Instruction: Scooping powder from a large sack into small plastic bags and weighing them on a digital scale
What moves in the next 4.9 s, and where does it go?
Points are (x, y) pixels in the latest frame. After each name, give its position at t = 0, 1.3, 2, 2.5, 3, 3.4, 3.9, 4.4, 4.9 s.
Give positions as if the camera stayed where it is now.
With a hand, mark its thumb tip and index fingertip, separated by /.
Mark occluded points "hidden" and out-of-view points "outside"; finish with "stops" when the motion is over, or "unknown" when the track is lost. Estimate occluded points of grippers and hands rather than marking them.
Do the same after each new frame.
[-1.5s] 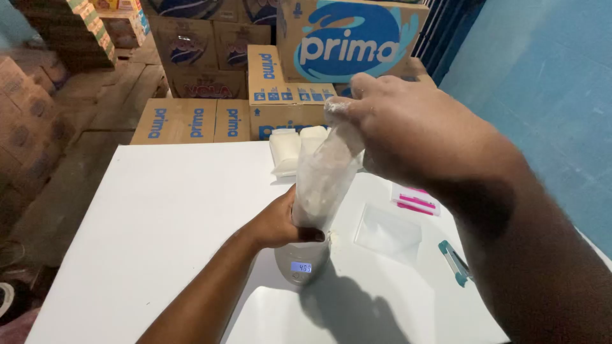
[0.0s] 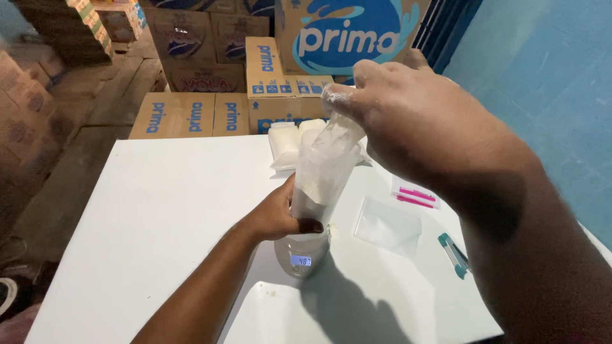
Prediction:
clear plastic scoop: (335, 145) (335, 166) (345, 164) (362, 157) (363, 153) (359, 156) (360, 159) (365, 154) (375, 147)
left hand: (320, 229)/(315, 171) (311, 205)/(320, 168) (311, 201)/(321, 168) (310, 204)/(319, 166) stops
right hand: (370, 123)/(342, 115) (349, 173)/(335, 145) (363, 161)/(357, 152) (408, 183)/(387, 135) (398, 186)/(388, 116) (404, 175)/(370, 131) (391, 193)/(382, 136) (401, 188)/(389, 120) (408, 185)/(406, 129)

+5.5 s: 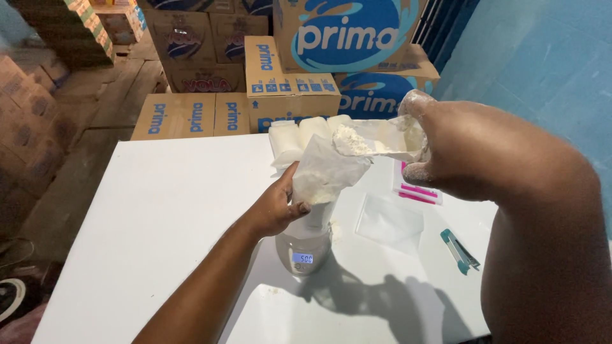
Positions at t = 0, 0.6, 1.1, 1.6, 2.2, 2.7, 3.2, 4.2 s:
clear plastic bag of powder: (317, 193) (316, 195) (316, 194) (317, 193) (317, 200) (261, 194) (290, 190) (281, 187)
clear plastic scoop: (380, 139) (357, 147) (368, 145) (373, 142) (441, 175) outside outside outside
left hand: (309, 205)/(317, 161) (309, 204)/(319, 162) (308, 202)/(317, 163) (308, 204)/(316, 160) (305, 212)/(313, 164) (209, 195)/(258, 168) (233, 170)/(277, 160) (268, 211)/(297, 178)
right hand: (416, 172)/(412, 134) (392, 155)/(369, 119) (404, 178)/(395, 122) (405, 182)/(407, 137) (463, 221)/(460, 172) outside outside outside

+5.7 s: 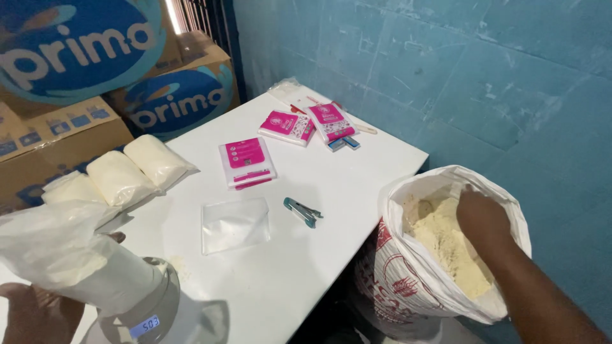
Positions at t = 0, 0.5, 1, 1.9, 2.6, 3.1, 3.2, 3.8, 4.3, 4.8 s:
clear plastic bag of powder: (81, 260) (81, 261) (64, 262) (86, 254) (58, 265) (99, 249) (124, 246) (203, 271) (202, 273) (208, 281)
left hand: (34, 277)/(91, 228) (76, 265)/(99, 231) outside/(80, 229) outside/(25, 214) outside outside (20, 204)/(33, 220) (142, 255)/(142, 268) (145, 265)/(133, 280) (143, 262)/(129, 278)
right hand: (469, 206)/(463, 194) (457, 223)/(445, 192) (434, 244)/(434, 222) unknown

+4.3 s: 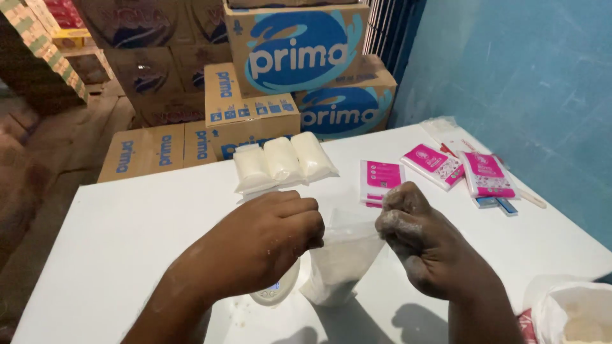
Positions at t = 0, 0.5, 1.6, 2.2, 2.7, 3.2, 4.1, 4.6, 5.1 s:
clear plastic bag of powder: (340, 260) (342, 269) (334, 263) (331, 270) (332, 276) (331, 275) (329, 264) (329, 258) (325, 258)
left hand: (319, 232)/(307, 240) (314, 229)/(303, 237) (308, 225)/(302, 234) (307, 229)/(300, 240) (318, 267)/(312, 254) (310, 244)/(301, 249) (315, 236)/(298, 235) (311, 272)/(307, 246) (306, 258)/(302, 262)
right hand: (384, 227)/(380, 237) (383, 230)/(382, 238) (379, 231)/(373, 229) (379, 236)/(373, 239) (376, 262)/(366, 253) (375, 271)/(384, 269) (382, 238)/(378, 236) (358, 269)/(351, 248) (354, 259)/(348, 255)

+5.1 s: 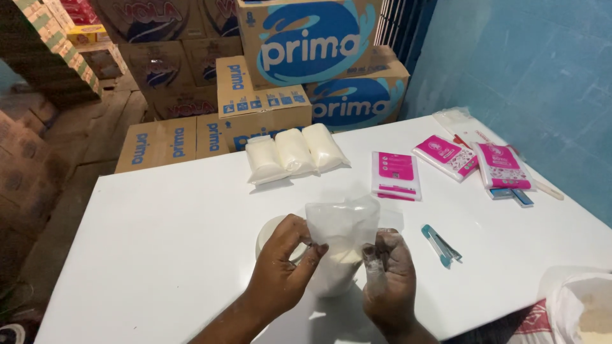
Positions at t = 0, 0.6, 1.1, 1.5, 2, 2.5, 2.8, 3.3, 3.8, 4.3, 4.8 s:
left hand: (321, 246)/(317, 251) (326, 238)/(321, 250) (319, 237)/(324, 239) (329, 243)/(321, 242) (324, 244)/(325, 239) (313, 237)/(313, 240) (326, 245)/(325, 239) (316, 237)/(320, 237) (327, 240)/(329, 245) (324, 238)/(330, 237) (333, 242)/(328, 244)
right hand: (368, 249)/(362, 246) (370, 241)/(368, 251) (367, 239)/(371, 243) (348, 252)/(348, 231) (360, 246)/(361, 242) (375, 241)/(383, 232) (348, 252)/(353, 232) (367, 239)/(368, 240) (364, 238)/(369, 252) (363, 238)/(346, 225) (347, 247)/(345, 241)

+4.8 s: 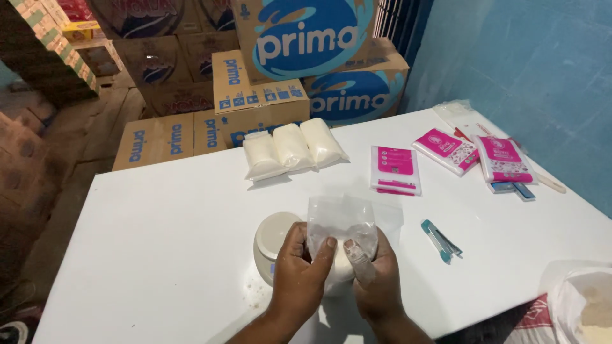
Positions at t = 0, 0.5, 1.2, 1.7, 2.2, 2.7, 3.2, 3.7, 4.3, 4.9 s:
left hand: (331, 239)/(327, 241) (331, 241)/(325, 245) (328, 244)/(324, 242) (328, 243)/(317, 236) (327, 244)/(319, 234) (328, 243)/(319, 231) (329, 240)/(320, 231) (329, 251)/(317, 231) (327, 246)/(313, 221) (318, 231)/(331, 236)
right hand: (345, 244)/(343, 237) (347, 244)/(349, 240) (345, 246)/(353, 243) (344, 244)/(362, 244) (347, 247)/(365, 245) (346, 247)/(364, 247) (346, 245)/(358, 241) (336, 254)/(339, 237) (337, 248)/(344, 236) (366, 232)/(359, 226)

